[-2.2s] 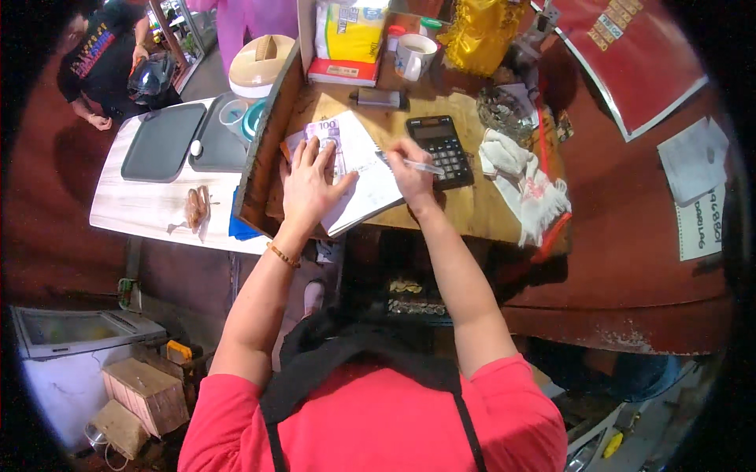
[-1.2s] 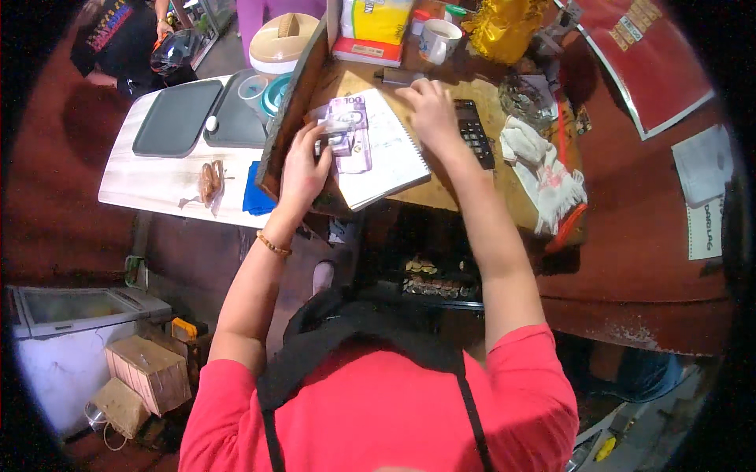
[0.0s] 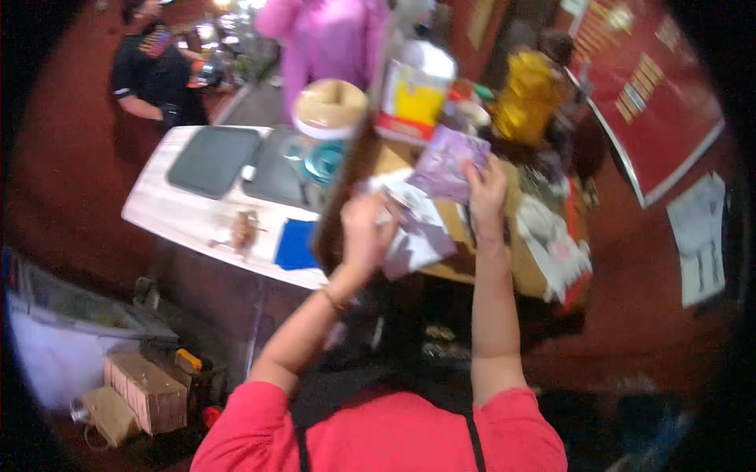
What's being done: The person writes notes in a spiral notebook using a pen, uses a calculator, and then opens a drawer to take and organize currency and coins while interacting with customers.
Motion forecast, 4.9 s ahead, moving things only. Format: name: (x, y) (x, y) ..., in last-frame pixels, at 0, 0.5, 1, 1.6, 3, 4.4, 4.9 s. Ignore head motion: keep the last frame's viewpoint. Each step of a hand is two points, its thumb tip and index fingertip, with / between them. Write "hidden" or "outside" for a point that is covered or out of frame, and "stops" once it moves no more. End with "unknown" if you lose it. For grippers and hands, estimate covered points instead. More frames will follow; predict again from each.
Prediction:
purple banknotes: (449, 165) (417, 293) (365, 298) (355, 237) (431, 335) (391, 335) (424, 316)
left hand: (389, 214)/(390, 206) (402, 258)/(421, 263) (349, 258)/(386, 261) (387, 272)/(376, 229) (423, 323)/(418, 320) (396, 290)/(404, 309) (428, 332)/(431, 322)
right hand: (462, 164)/(467, 156) (450, 260)/(448, 251) (406, 224)/(408, 211) (435, 273)/(432, 265) (457, 346)/(452, 339) (438, 325)/(426, 317) (429, 306)/(436, 285)

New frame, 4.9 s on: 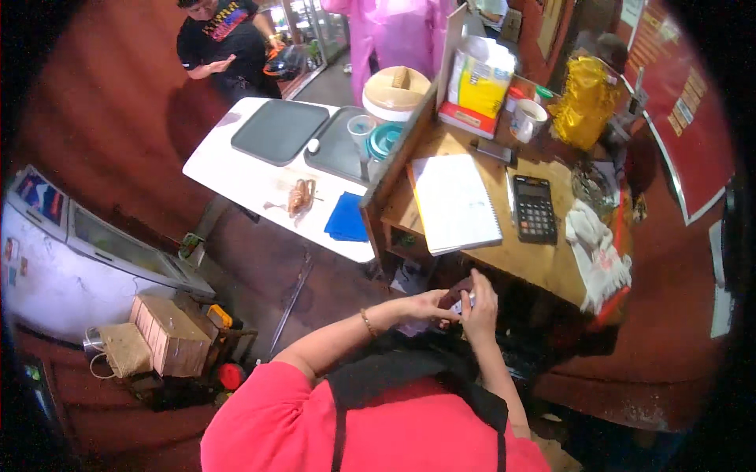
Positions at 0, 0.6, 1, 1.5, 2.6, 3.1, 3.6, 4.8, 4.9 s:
purple banknotes: (458, 297) (426, 298) (432, 303) (438, 291) (499, 330) (506, 332) hidden hidden hidden
left hand: (459, 313)/(464, 305) (426, 265)/(433, 266) (431, 261)/(440, 264) (433, 262)/(442, 265) (480, 284)/(484, 289) (501, 287)/(503, 285) (485, 311)/(477, 312) (347, 330)/(343, 328) (339, 333)/(334, 332)
right hand: (465, 289)/(475, 268) (436, 318)/(442, 298) (435, 327)/(441, 310) (435, 314)/(444, 312) (487, 353)/(491, 358) (491, 360)/(493, 363) (493, 311)/(496, 316) (488, 340)/(500, 326) (491, 337)/(502, 323)

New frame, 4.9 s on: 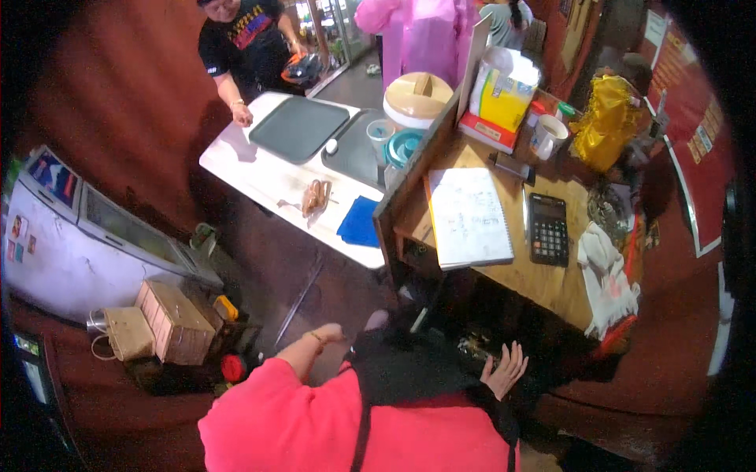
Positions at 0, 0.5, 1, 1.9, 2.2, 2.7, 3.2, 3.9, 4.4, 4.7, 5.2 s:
handful of coins: hidden hidden hidden hidden hidden hidden hidden hidden (436, 325) (451, 319) (431, 329)
left hand: (343, 336)/(338, 334) (342, 325)/(339, 323) (326, 323)/(330, 325) (386, 294)/(388, 291) (455, 315)/(457, 318) (452, 310)/(455, 310) (459, 315)/(462, 316) (451, 296)/(458, 303) (459, 303)/(470, 314) (459, 303)/(472, 314) (442, 312)/(458, 320)
right hand: (493, 354)/(506, 341) (496, 357)/(508, 343) (483, 369)/(486, 364) (486, 334)/(490, 337) (485, 330)/(488, 331) (484, 341)/(491, 343) (488, 340)/(487, 341) (483, 339)/(488, 338) (498, 336)/(499, 338) (488, 336)/(491, 335) (479, 335)/(481, 333)

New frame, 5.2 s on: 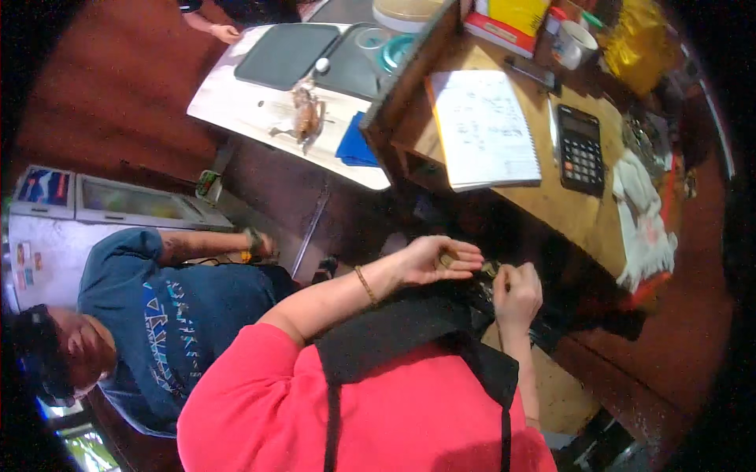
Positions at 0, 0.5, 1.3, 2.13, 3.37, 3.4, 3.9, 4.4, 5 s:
black cash drawer: (490, 277) (490, 277) (490, 277) (490, 277) (490, 277) (490, 277) (496, 271) (502, 248) hidden
handful of coins: (446, 258) (333, 143) (246, 66) (250, 55) hidden hidden hidden hidden hidden
left hand: (459, 239)/(477, 248) (293, 172)/(294, 172) (237, 62)/(245, 56) (274, 107)/(270, 102) (541, 290)/(541, 283) (549, 293)/(548, 286) (540, 321)/(543, 313) (481, 203)/(490, 194) (450, 178)/(454, 171)
right hand: (501, 268)/(503, 266) (502, 207)/(508, 191) (409, 112)/(407, 105) (402, 121)/(400, 109) (494, 342)/(496, 341) (491, 338)/(493, 337) (486, 320)/(498, 316) (524, 258)/(537, 252) (536, 229)/(543, 227)

